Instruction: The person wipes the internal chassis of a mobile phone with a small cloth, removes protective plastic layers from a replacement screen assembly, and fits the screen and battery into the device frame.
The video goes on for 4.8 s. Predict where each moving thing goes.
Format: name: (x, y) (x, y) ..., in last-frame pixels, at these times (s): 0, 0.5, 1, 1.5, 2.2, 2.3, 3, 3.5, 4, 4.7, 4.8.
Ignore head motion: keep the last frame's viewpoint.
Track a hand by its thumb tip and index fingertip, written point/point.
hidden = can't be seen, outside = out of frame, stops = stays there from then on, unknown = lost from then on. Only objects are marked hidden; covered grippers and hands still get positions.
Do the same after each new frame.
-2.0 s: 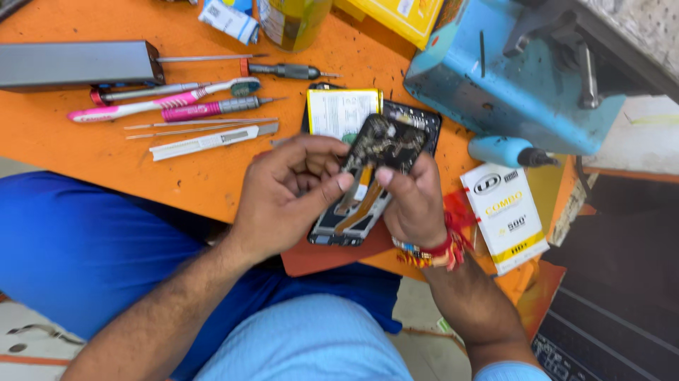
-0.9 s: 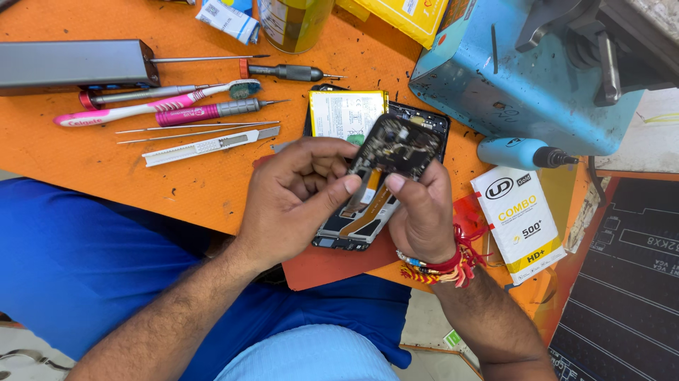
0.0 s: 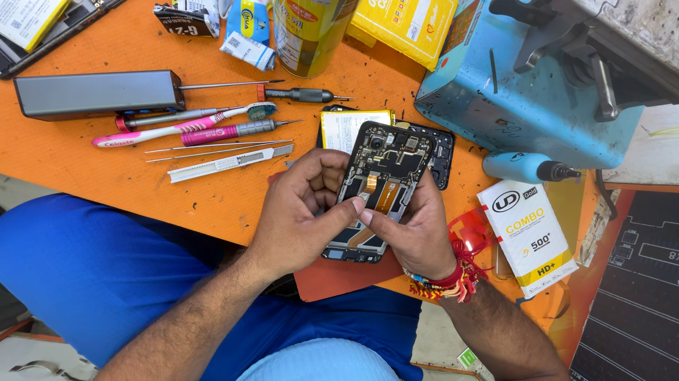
phone frame with replacement screen: (379, 193) (381, 199) (375, 203) (390, 198) (436, 178) (435, 177) (420, 167) (405, 155) (412, 157) (400, 185) (402, 188)
yellow-edged phone battery: (348, 130) (348, 130) (348, 130) (348, 130) (363, 141) (365, 139) (336, 120) (392, 168) (390, 169) (384, 207) (384, 208)
left hand: (360, 202)/(359, 170) (364, 211)/(360, 178) (364, 198)/(355, 182) (364, 195)/(351, 160) (348, 174)/(350, 112) (347, 172)/(352, 113) (331, 168)/(318, 107) (384, 207)/(376, 163) (385, 210)/(379, 162) (376, 214)/(354, 203) (382, 219)/(360, 206)
right hand: (366, 212)/(382, 166) (375, 202)/(383, 172) (367, 206)/(374, 179) (388, 200)/(397, 172) (438, 174)/(451, 145) (434, 174)/(449, 144) (471, 175)/(447, 131) (455, 187)/(424, 140) (419, 181)/(423, 143) (415, 198)/(408, 162) (422, 196)/(409, 165)

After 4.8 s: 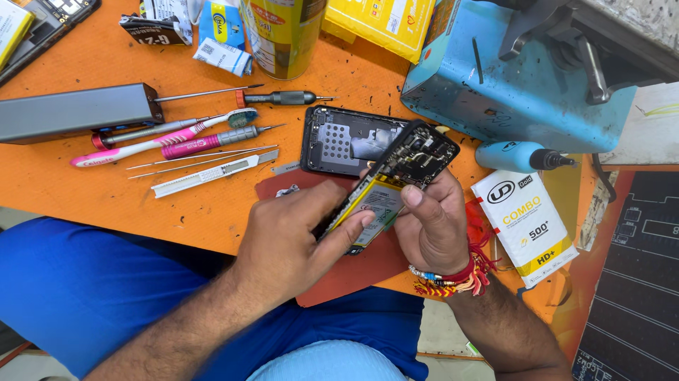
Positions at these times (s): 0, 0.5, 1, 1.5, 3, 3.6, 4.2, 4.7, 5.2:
phone frame with replacement screen: (386, 186) (391, 192) (395, 187) (395, 193) (403, 200) (377, 203) (371, 206) (365, 220) (348, 282)
yellow-edged phone battery: (368, 208) (374, 214) (381, 211) (381, 216) (383, 222) (360, 225) (355, 231) (382, 238) (372, 275)
left hand: (366, 220)/(344, 208) (374, 227)/(351, 218) (369, 228)/(344, 218) (371, 233)/(347, 222) (377, 241)/(350, 233) (363, 211)/(335, 186) (354, 208)/(336, 191) (314, 271)/(286, 188) (325, 287)/(332, 274)
right hand: (407, 193)/(393, 162) (402, 191)/(396, 168) (437, 197)/(422, 161) (433, 197)/(423, 177) (438, 205)/(429, 188) (401, 207)/(390, 187) (395, 211)/(382, 183) (392, 213)/(370, 191) (366, 253)/(346, 242)

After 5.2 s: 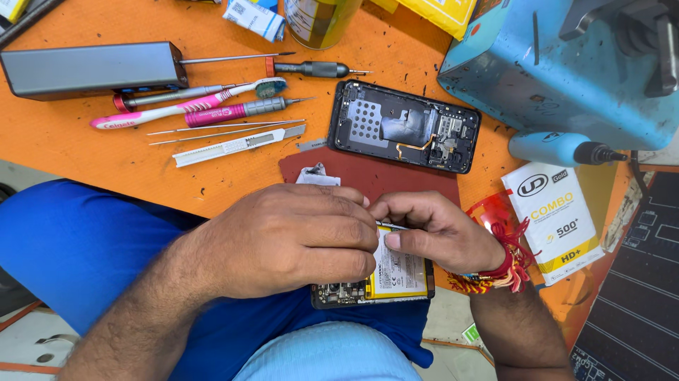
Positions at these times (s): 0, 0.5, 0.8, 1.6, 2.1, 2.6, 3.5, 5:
phone frame with replacement screen: (371, 270) (378, 274) (385, 254) (385, 208) stops
yellow-edged phone battery: (399, 265) (404, 269) (410, 254) hidden hidden hidden hidden hidden
left hand: (351, 276)/(360, 262) (353, 284)/(365, 276) (346, 251)/(371, 236) (361, 216)/(356, 191) stops
right hand: (388, 240)/(366, 228) (387, 245)/(363, 234) (388, 231)/(363, 208) (408, 198)/(400, 196) (406, 196)/(404, 196) stops

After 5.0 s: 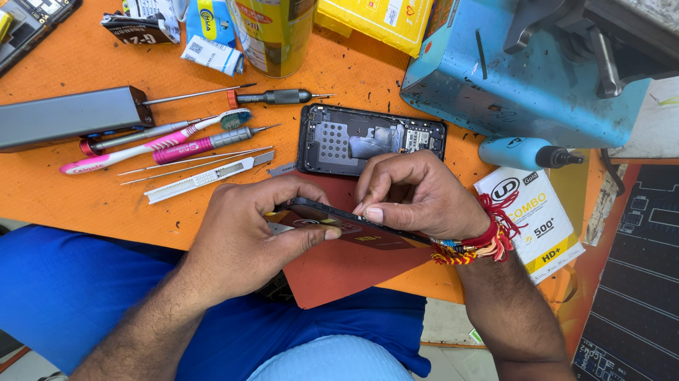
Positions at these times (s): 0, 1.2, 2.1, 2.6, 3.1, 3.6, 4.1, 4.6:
phone frame with replacement screen: (350, 224) (347, 222) (350, 167) (355, 169) (351, 175) (356, 177) (361, 163) (363, 155)
left hand: (327, 235)/(321, 210) (327, 234)/(319, 210) (329, 217)/(317, 164) (321, 205)/(315, 181) (320, 205)/(316, 188) (329, 211)/(323, 192) (293, 203)/(275, 167) (217, 274)/(156, 231)
right hand: (367, 214)/(371, 213) (368, 210)/(367, 210) (379, 179)/(387, 152) (376, 187)/(385, 145) (401, 175)/(381, 149) (362, 196)/(343, 177) (373, 175)/(354, 154) (375, 172)/(355, 155)

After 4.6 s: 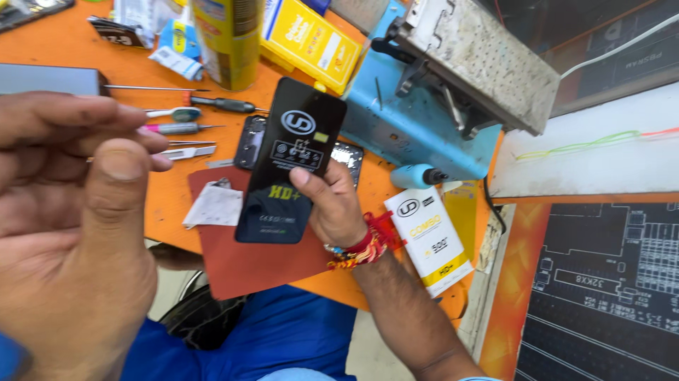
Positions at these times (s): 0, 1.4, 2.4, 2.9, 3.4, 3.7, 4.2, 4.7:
phone frame with replacement screen: (290, 162) (316, 166) (304, 176) (293, 177) (291, 183) (286, 171) (293, 171) (291, 174)
left hand: (133, 156)/(100, 132) (263, 297)/(245, 296) (220, 282)/(226, 253) (224, 214)/(213, 175) (226, 203)/(232, 151) (257, 159)/(268, 149) (262, 172)/(276, 152) (260, 187)/(278, 163)
right hand: (298, 176)/(283, 162) (324, 176)/(312, 165) (310, 185)/(293, 175) (296, 189)/(281, 182) (291, 194)/(282, 187) (290, 193)/(278, 183) (306, 191)/(288, 181) (314, 193)/(291, 180)

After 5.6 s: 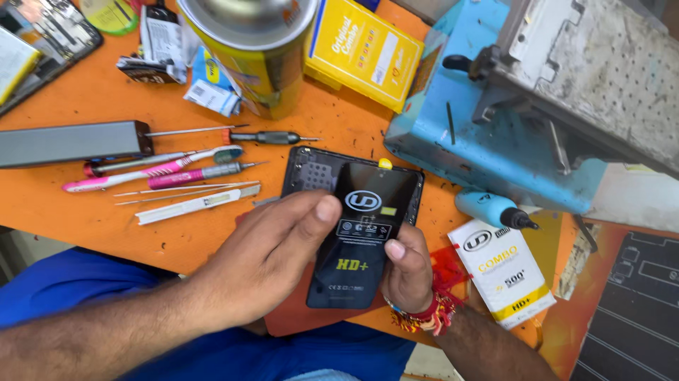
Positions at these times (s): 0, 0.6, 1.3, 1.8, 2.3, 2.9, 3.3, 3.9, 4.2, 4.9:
phone frame with replacement screen: (361, 235) (349, 235) (341, 236) (337, 235) (333, 232) (328, 226) (333, 223) (337, 222) (341, 226) (362, 236)
left hand: (325, 203)/(330, 220) (325, 186)/(330, 225) (314, 189)/(318, 227) (308, 192)/(316, 226) (290, 199)/(306, 228) (268, 208)/(304, 226) (278, 204)/(309, 230) (313, 188)/(303, 228) (321, 200)/(310, 228) (330, 233)/(337, 232)
right hand: (394, 243)/(357, 218) (385, 247)/(350, 222) (374, 243)/(344, 218) (366, 240)/(339, 218) (362, 229)/(339, 203) (359, 220)/(340, 182) (366, 216)/(349, 179) (366, 224)/(343, 192) (371, 235)/(340, 208) (385, 250)/(358, 229)

